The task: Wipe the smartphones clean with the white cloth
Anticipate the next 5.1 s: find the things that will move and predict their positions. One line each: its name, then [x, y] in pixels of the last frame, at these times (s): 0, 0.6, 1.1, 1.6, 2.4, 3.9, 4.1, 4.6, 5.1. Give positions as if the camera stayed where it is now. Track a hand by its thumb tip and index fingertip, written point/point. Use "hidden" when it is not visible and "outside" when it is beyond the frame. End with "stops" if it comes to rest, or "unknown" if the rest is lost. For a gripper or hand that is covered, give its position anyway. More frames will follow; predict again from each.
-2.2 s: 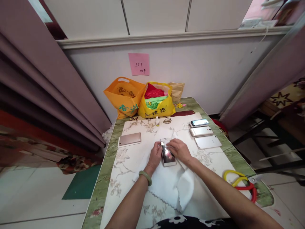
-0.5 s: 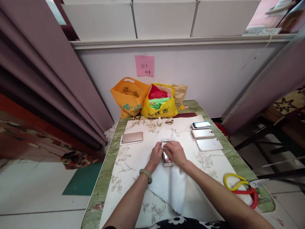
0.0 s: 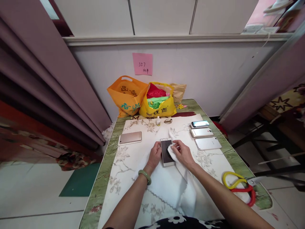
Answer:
white cloth: [176, 182] [176, 183] [175, 182] [175, 184] [174, 184] [173, 185] [174, 184] [168, 180] [166, 179]
left hand: [162, 147]/[164, 146] [162, 146]/[164, 144] [163, 146]/[164, 144] [162, 147]/[162, 140] [161, 146]/[162, 139] [162, 148]/[163, 140] [162, 149]/[165, 142] [165, 151]/[170, 141] [165, 151]/[171, 143]
right hand: [173, 147]/[172, 144] [172, 147]/[172, 148] [175, 148]/[175, 145] [172, 159]/[168, 157] [168, 172]/[163, 158] [166, 157]/[165, 144] [167, 160]/[167, 146] [166, 162]/[165, 149] [168, 163]/[166, 149]

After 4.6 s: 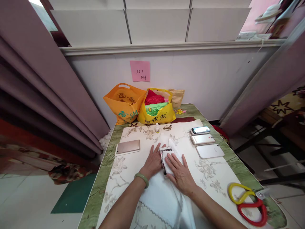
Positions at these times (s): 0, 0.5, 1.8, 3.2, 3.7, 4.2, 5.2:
right hand: [167, 174]/[165, 159] [169, 175]/[166, 160] [163, 172]/[160, 157] [167, 161]/[167, 146] [176, 183]/[170, 169] [168, 179]/[163, 165] [175, 186]/[171, 171]

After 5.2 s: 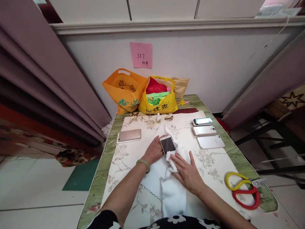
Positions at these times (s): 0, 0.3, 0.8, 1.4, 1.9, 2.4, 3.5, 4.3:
white cloth: [169, 183] [168, 178] [167, 180] [170, 178] [176, 174] [182, 180] [178, 180] [170, 176]
left hand: [166, 148]/[172, 140] [166, 149]/[171, 140] [166, 148]/[172, 139] [166, 148]/[172, 139] [165, 148]/[171, 140] [165, 148]/[172, 141] [166, 148]/[171, 140] [165, 150]/[168, 146]
right hand: [174, 172]/[170, 159] [170, 148]/[169, 138] [177, 174]/[172, 162] [168, 205]/[163, 185] [203, 196]/[198, 194] [193, 177]/[198, 170] [179, 158]/[174, 152] [161, 155]/[161, 139]

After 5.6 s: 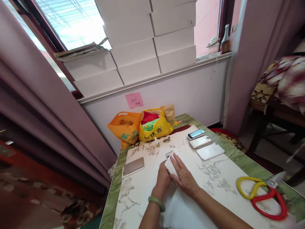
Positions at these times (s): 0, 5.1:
white smartphone with black screen: [172, 163] [173, 176]
right hand: [171, 175]/[171, 159] [175, 169]/[174, 167]

